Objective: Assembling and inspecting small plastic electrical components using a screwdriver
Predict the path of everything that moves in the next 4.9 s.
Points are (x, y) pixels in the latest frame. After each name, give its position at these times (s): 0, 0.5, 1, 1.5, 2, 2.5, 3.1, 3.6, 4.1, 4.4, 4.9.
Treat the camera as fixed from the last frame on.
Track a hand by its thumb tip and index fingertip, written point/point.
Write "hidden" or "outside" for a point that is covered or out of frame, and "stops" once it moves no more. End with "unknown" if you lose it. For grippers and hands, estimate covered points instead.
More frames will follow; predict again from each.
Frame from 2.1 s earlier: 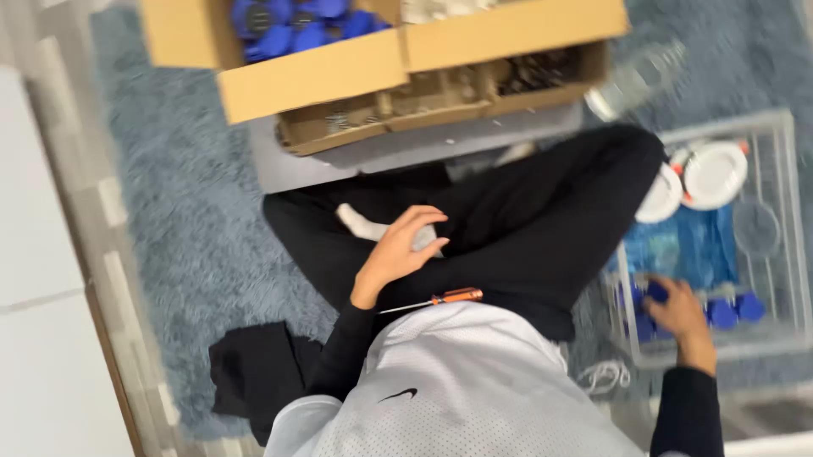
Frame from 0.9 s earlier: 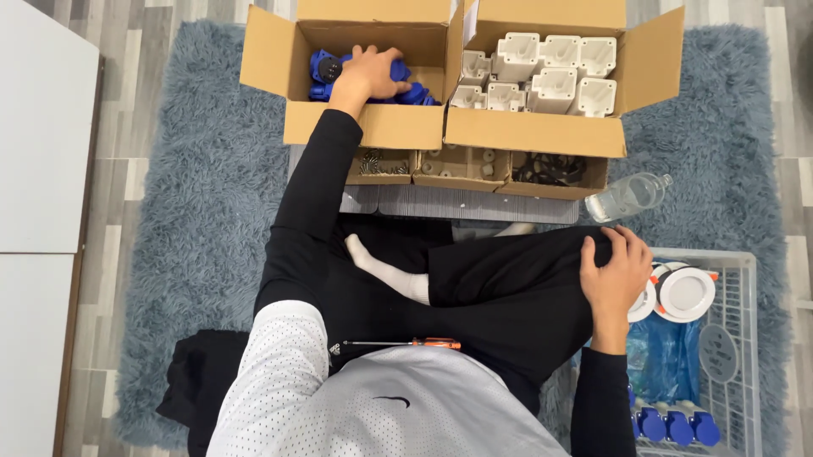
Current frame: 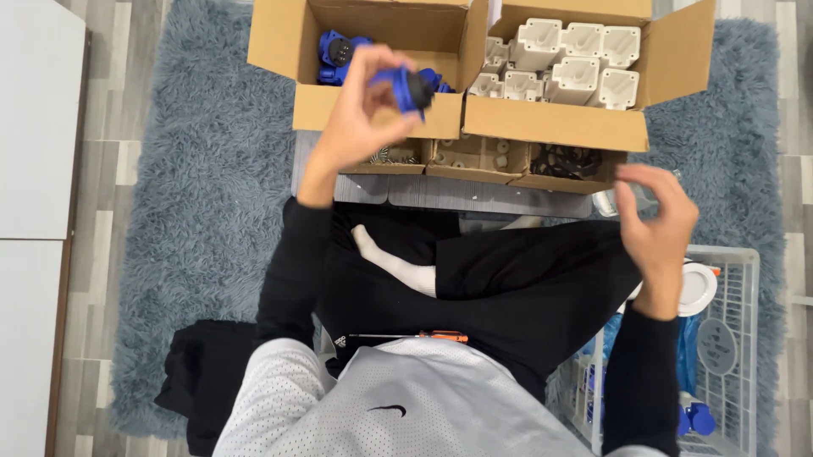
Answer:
blue socket insert with black core: (406, 91) (419, 212) (432, 197) (438, 194) (438, 194) (440, 191) (438, 186) (438, 186) (438, 186) (441, 192) (439, 194)
black rubber gasket: hidden hidden hidden hidden (569, 155) (573, 167) (464, 208) (455, 213) (453, 209) (444, 192) (440, 191)
left hand: (417, 117)/(401, 64) (429, 231)/(420, 202) (424, 206)/(434, 191) (429, 206)/(438, 191) (434, 209)/(436, 195) (440, 212)/(433, 193) (449, 216)/(446, 198) (443, 216)/(445, 209) (439, 212)/(442, 212) (431, 196)/(436, 195) (427, 195)/(431, 195)
right hand: (623, 182)/(618, 176) (552, 153)/(556, 163) (541, 149)/(553, 133) (557, 159)/(565, 149) (585, 163)/(586, 159) (596, 172)/(603, 173) (485, 214)/(493, 205) (468, 217)/(465, 208) (465, 213)/(464, 212) (457, 200)/(453, 199) (451, 199)/(450, 196)

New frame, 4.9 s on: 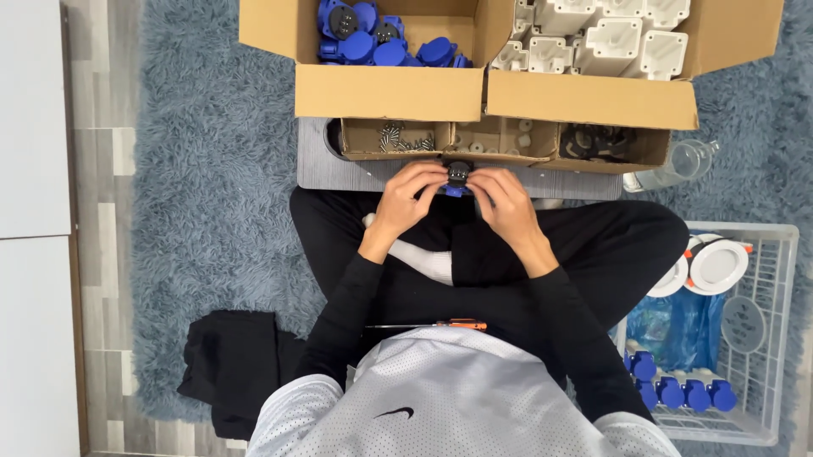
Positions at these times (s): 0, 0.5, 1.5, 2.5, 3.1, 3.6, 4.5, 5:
blue socket insert with black core: (457, 179) (460, 179) (460, 178) (412, 206) (390, 224) (416, 232) (462, 257) (460, 259)
black rubber gasket: (457, 175) (460, 178) (459, 179) (413, 208) (389, 223) hidden hidden hidden
white plastic housing: (565, 13) (565, 13) hidden outside (571, 78) (481, 258) (474, 259) (464, 260)
left hand: (443, 179)/(448, 179) (445, 182)/(450, 183) (465, 199)/(450, 170) (428, 227)/(398, 187) (407, 243)/(385, 203) (426, 252)/(406, 205) (468, 285)/(464, 244) (463, 270)/(459, 221)
right hand: (469, 183)/(468, 181) (472, 183)/(471, 184) (473, 187)/(470, 188) (549, 0)/outside (592, 85)/(587, 85) (495, 265)/(489, 242) (456, 276)/(472, 228) (449, 277)/(466, 230)

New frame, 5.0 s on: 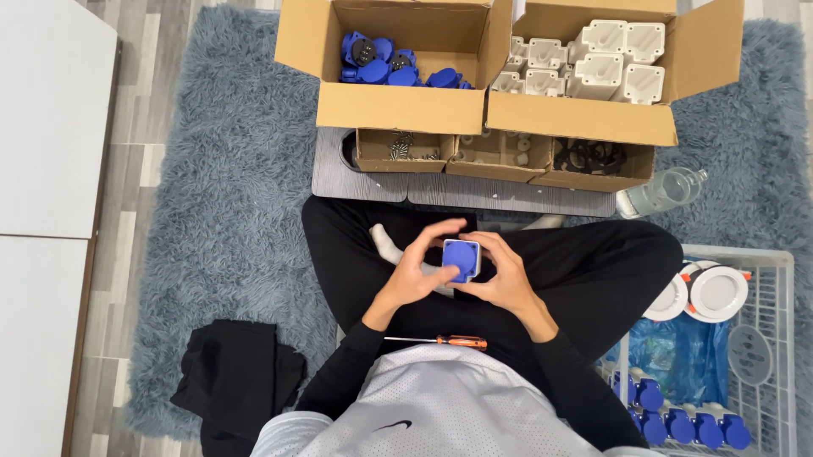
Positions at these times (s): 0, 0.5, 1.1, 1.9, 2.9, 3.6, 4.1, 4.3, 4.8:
blue socket insert with black core: (460, 260) (426, 265) (424, 270) (414, 261) (421, 250) (427, 250) (441, 250) (449, 255) (471, 284)
white plastic housing: (464, 260) (436, 262) (436, 265) (426, 253) (433, 239) (436, 240) (444, 236) (449, 237) (474, 262)
left hand: (463, 271)/(460, 226) (442, 264)/(436, 223) (451, 277)/(442, 237) (434, 263)/(425, 231) (430, 235)/(432, 220) (437, 236)/(438, 222) (457, 244)/(447, 219) (470, 256)/(455, 222) (491, 287)/(491, 253)
right hand: (450, 282)/(466, 236) (459, 243)/(465, 181) (459, 137)/(487, 147) (479, 168)/(486, 158) (457, 256)/(455, 246) (456, 251)/(452, 243) (466, 243)/(466, 235) (473, 238)/(468, 244) (482, 226)/(474, 257)

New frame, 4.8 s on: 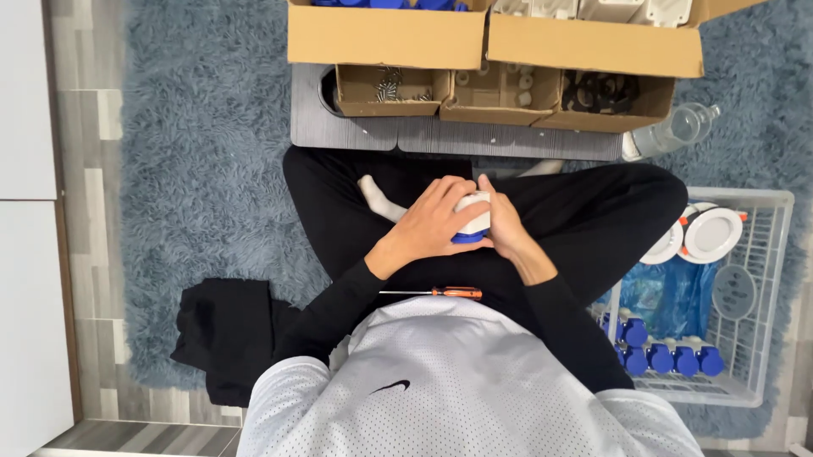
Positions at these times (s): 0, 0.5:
blue socket insert with black core: (469, 236) (440, 190)
white plastic housing: (473, 213) (451, 175)
left hand: (491, 240)/(491, 204) (455, 182)/(453, 157)
right hand: (481, 174)/(472, 207) (465, 190)/(474, 211)

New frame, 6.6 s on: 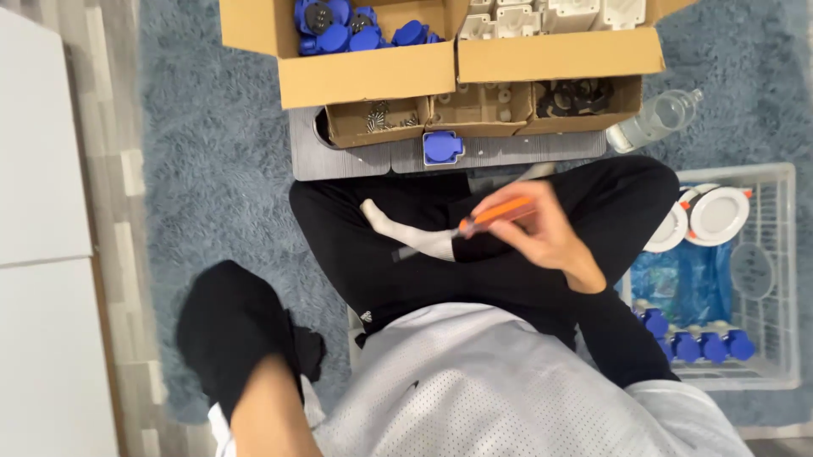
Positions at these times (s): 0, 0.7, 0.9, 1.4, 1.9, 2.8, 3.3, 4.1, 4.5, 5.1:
orange-handled screwdriver: (465, 230) (418, 110) (411, 107) (425, 113) (472, 113) (491, 103) (497, 116) (522, 127) (505, 92) (460, 94)
small metal screw: hidden hidden hidden hidden (373, 113) (378, 104) (382, 116) (416, 149) (436, 138) (429, 139)
right hand: (486, 227)/(483, 201) (437, 120)/(453, 104) (431, 115)/(445, 98) (447, 120)/(463, 102) (514, 118)/(539, 101) (544, 106)/(574, 89) (552, 115)/(582, 97) (564, 123)/(605, 81) (540, 63)/(575, 25) (484, 81)/(478, 15)

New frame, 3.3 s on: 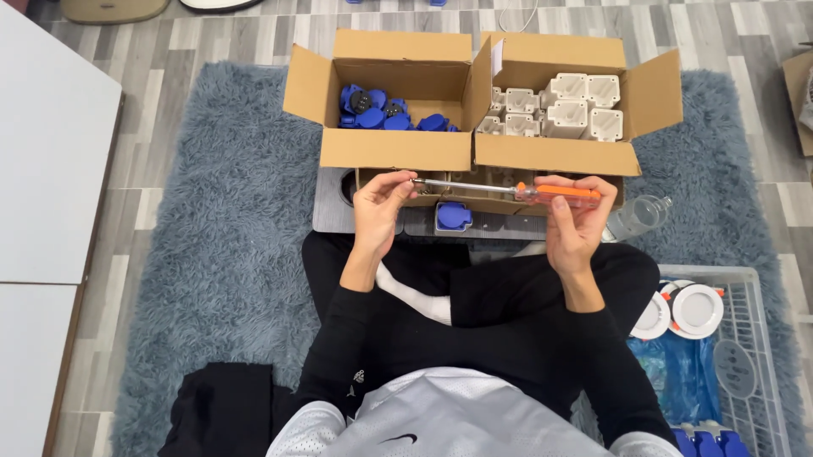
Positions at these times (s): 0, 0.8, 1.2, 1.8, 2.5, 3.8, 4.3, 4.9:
orange-handled screwdriver: (513, 190) (536, 200) (526, 171) (490, 168) (476, 171) (471, 174) (477, 179) (480, 180)
small metal screw: (415, 180) (443, 210) (465, 201) (460, 200) (462, 207) stops
left hand: (410, 181)/(409, 174) (443, 219)/(439, 210) (466, 234)/(452, 209) (465, 233)/(452, 213) (466, 239)/(453, 216) stops
right hand: (560, 195)/(584, 183) (572, 199)/(604, 171) (553, 153)/(583, 128) (509, 161)/(511, 113) (461, 164)/(473, 124) (469, 172)/(464, 128) (478, 179)/(461, 137) (456, 173)/(466, 132)

